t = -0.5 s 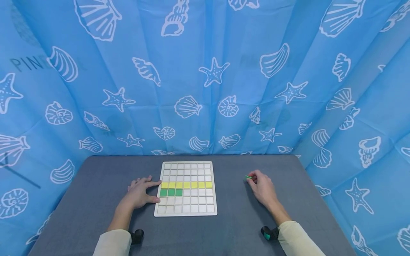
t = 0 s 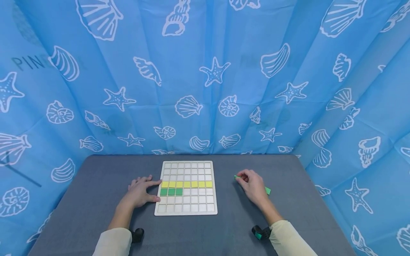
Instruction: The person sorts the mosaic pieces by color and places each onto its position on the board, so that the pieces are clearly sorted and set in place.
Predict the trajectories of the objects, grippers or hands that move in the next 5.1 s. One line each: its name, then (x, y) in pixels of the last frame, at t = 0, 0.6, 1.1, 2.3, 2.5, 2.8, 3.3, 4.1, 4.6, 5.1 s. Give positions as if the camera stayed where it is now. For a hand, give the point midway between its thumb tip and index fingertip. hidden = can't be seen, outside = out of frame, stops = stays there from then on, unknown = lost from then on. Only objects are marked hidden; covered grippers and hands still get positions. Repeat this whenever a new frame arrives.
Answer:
green square mosaic tile: (236, 177) (221, 179) (207, 183) (186, 192) stops
right hand: (240, 178) (226, 179) (211, 181) (191, 190) (190, 191) (190, 192) (191, 184) (199, 180) (210, 180) (224, 177)

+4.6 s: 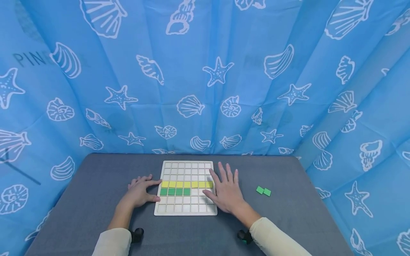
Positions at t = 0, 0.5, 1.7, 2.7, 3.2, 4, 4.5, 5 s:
green square mosaic tile: (260, 190) (260, 190) (260, 190) (260, 190) (254, 190) (236, 187) (221, 188) (207, 189)
right hand: (211, 180) (225, 178) (257, 185) (265, 192) (258, 191) (240, 187) (225, 187) (212, 189)

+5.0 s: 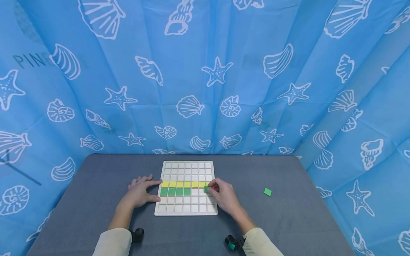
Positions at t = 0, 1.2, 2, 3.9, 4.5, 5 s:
green square mosaic tile: (208, 189) (194, 191) stops
right hand: (212, 189) (199, 192) (200, 184) (225, 183) (241, 182) (255, 184)

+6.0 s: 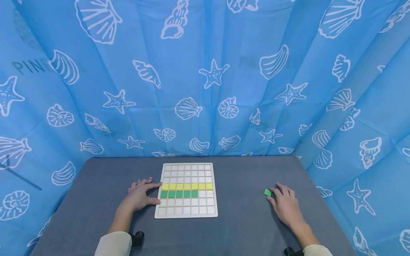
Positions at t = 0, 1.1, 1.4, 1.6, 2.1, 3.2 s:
green square mosaic tile: (268, 193) (259, 190) (252, 190) (247, 190) (235, 190) hidden
right hand: (273, 194) (264, 192) (257, 189) (252, 189) (240, 189) unknown

